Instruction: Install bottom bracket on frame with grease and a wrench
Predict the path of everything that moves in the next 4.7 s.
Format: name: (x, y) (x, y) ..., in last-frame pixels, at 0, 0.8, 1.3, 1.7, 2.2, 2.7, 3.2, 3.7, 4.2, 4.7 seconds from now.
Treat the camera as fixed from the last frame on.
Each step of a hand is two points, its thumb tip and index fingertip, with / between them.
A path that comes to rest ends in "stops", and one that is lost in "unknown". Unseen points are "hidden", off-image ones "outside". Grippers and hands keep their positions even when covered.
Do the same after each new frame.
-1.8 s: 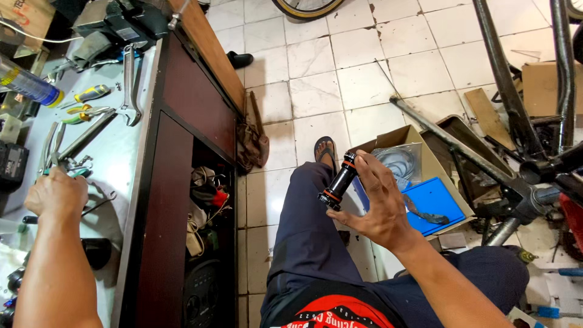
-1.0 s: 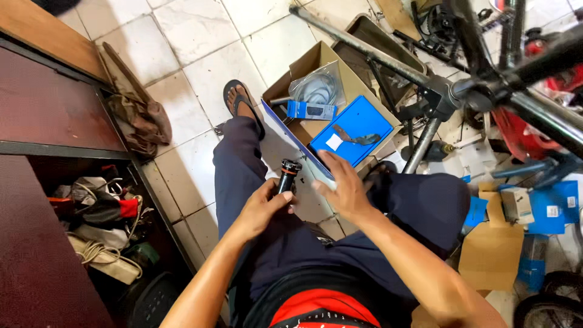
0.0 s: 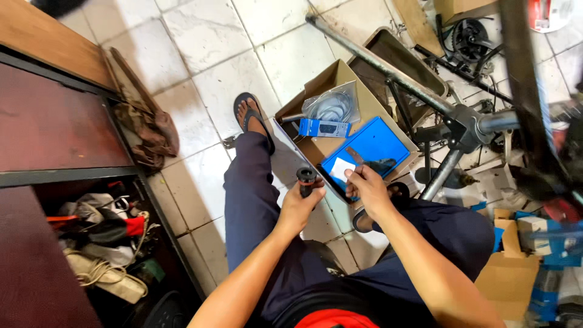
black bottom bracket with orange rings: (306, 182) (343, 243) (323, 228) (313, 217) (349, 245) (342, 242) (353, 236) (347, 240) (343, 246) (325, 241)
small white paper packet: (343, 169) (383, 256) (367, 253) (357, 249) (372, 261) (368, 258) (376, 249) (370, 251) (374, 247) (368, 243)
left hand: (325, 188)/(320, 183) (365, 261)/(360, 245) (353, 242)/(344, 236) (344, 230)/(335, 225) (371, 260)/(361, 255) (361, 257)/(355, 254) (367, 255)/(361, 249) (357, 253)/(353, 248) (357, 256)/(349, 255) (352, 252)/(350, 249)
right hand: (347, 171)/(350, 180) (383, 263)/(399, 234) (387, 255)/(386, 261) (377, 255)/(373, 254) (366, 263)/(370, 262) (370, 264)/(370, 264) (377, 250)/(379, 250) (372, 256)/(372, 253) (387, 247)/(384, 241) (382, 246)/(384, 237)

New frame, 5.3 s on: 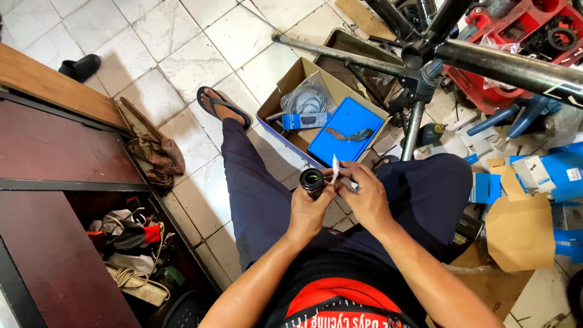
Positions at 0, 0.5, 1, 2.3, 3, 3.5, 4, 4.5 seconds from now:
black bottom bracket with orange rings: (312, 184) (303, 174) (306, 175) (324, 173) (326, 182) stops
black spacer rings: hidden hidden (326, 185) (359, 184) (351, 190) (351, 193) stops
left hand: (332, 186)/(332, 172) (327, 181)/(325, 178) (330, 184)/(329, 178) (348, 185)/(349, 174) (353, 197)/(349, 185) (350, 197)/(346, 178) stops
right hand: (336, 182)/(339, 175) (343, 187)/(342, 184) (353, 183)/(351, 175) (354, 198)/(365, 180) (348, 205)/(352, 177) (348, 206)/(353, 179) (350, 204)/(355, 175) (349, 207)/(353, 179)

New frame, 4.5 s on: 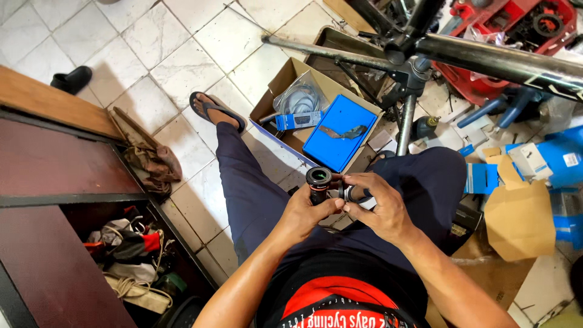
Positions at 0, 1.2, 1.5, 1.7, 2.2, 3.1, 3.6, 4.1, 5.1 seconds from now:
black bottom bracket with orange rings: (318, 185) (314, 187) (311, 186) (319, 182) (370, 138) (383, 76) (384, 83) (381, 84) (376, 89)
black spacer rings: (347, 193) (338, 193) (335, 192) (340, 189) (400, 136) hidden hidden hidden (422, 86)
left hand: (342, 199)/(338, 178) (341, 202)/(338, 181) (337, 199)/(333, 180) (341, 199)/(337, 185) (376, 151)/(369, 137) (415, 77)/(399, 69) (407, 86)/(397, 84) (408, 83)/(400, 81) (403, 88)/(394, 77)
right hand: (344, 205)/(346, 177) (337, 206)/(336, 178) (334, 205)/(332, 179) (337, 203)/(338, 179) (409, 141)/(405, 123) (459, 63)/(444, 40) (459, 88)/(424, 59) (443, 82)/(434, 53) (436, 78)/(441, 55)

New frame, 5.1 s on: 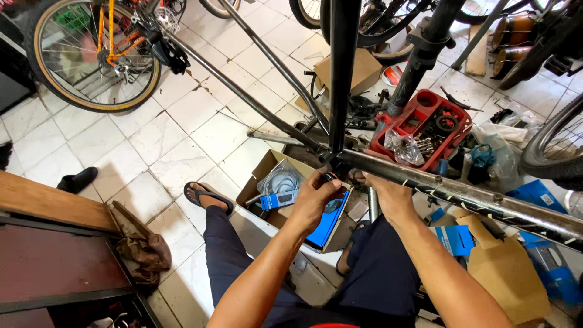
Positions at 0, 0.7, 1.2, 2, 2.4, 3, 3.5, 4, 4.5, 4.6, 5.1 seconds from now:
black bottom bracket with orange rings: (323, 180) (343, 249) (330, 278) (330, 278) (330, 278) (326, 254) (322, 257) (318, 259) (312, 259) stops
black spacer rings: (356, 176) (346, 214) (317, 245) (310, 255) (315, 252) (337, 219) (335, 223) (334, 228) (323, 234) (323, 235) (322, 257)
single black spacer ring: hidden hidden hidden hidden (311, 255) (307, 246) (301, 244) (298, 241) (294, 237) (292, 236) (284, 235)
left hand: (340, 180)/(337, 170) (344, 270)/(337, 243) (304, 255)/(303, 245) (310, 262)/(310, 259) (307, 259)/(308, 257) (303, 249)/(306, 252) (298, 247)/(302, 251) (296, 244)/(300, 249) (292, 243)/(296, 247) (291, 242)/(294, 245) (281, 237)/(287, 240)
right hand: (364, 170)/(365, 153) (355, 209)/(343, 202) (315, 257)/(314, 232) (309, 270)/(305, 242) (316, 258)/(316, 233) (340, 219)/(337, 209) (335, 224)/(334, 214) (334, 230)/(333, 217) (319, 243)/(323, 226) (317, 245)/(324, 225) (311, 266)/(317, 244)

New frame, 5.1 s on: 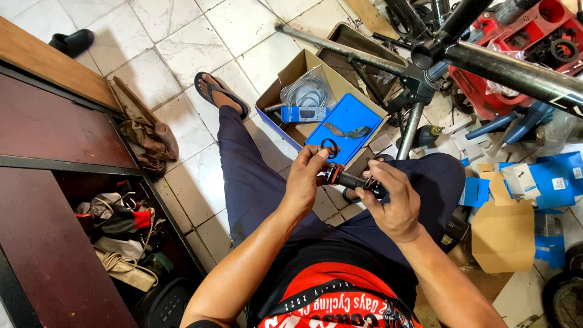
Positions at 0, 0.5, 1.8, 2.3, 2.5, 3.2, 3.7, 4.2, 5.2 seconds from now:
black bottom bracket with orange rings: (351, 181) (337, 193) (351, 193) (356, 181) (357, 174) (337, 198) (337, 214) (337, 217) (361, 182)
single black spacer ring: (329, 149) (328, 142) (330, 158) (327, 160) (328, 166) (336, 162) (346, 172) (335, 152) (342, 173)
black bottom bracket cup: hidden hidden hidden hidden hidden hidden hidden (321, 177) (323, 199)
left hand: (327, 150)/(329, 155) (323, 145)/(325, 148) (326, 161)/(328, 164) (325, 166)/(327, 168) (324, 171)/(327, 173) (327, 163)/(330, 165) (337, 171)/(338, 175) (325, 152)/(331, 155) (338, 180)/(336, 179)
right hand: (357, 187)/(373, 165) (355, 188)/(361, 166) (357, 190)/(333, 192) (362, 180)/(340, 179) (359, 175)/(346, 172) (348, 186)/(340, 186) (329, 206)/(331, 217) (329, 217)/(332, 223) (342, 186)/(349, 162)

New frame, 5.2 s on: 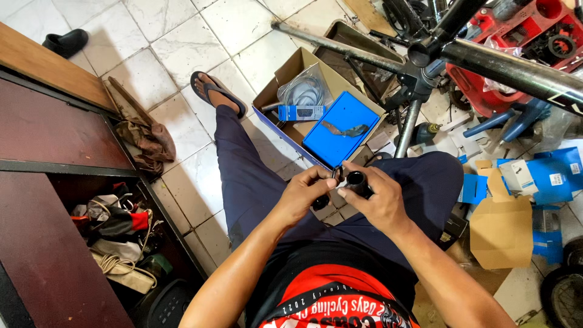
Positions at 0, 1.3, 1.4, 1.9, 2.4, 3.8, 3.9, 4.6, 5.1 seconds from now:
black bottom bracket with orange rings: (357, 183) (339, 197) (337, 198) (350, 189) (357, 189) (361, 180) (360, 182) (350, 196) (354, 186)
black spacer rings: hidden (323, 194) (322, 194) (330, 185) (339, 186) hidden hidden hidden hidden
black bottom bracket cup: (320, 200) hidden hidden hidden hidden (342, 208) (340, 210) (334, 216) (335, 211)
left hand: (334, 181)/(332, 181) (319, 168)/(329, 154) (321, 168)/(331, 155) (322, 175)/(333, 162) (333, 186)/(336, 175) (349, 186)/(354, 194) (346, 187)/(352, 194) (342, 197)/(344, 208) (342, 194)/(349, 198)
right hand: (338, 188)/(345, 163) (326, 203)/(328, 180) (323, 205)/(327, 181) (335, 196)/(341, 172) (337, 198)/(342, 173) (388, 160)/(348, 171) (393, 156)/(350, 165) (361, 172)/(352, 153) (342, 185)/(347, 152)

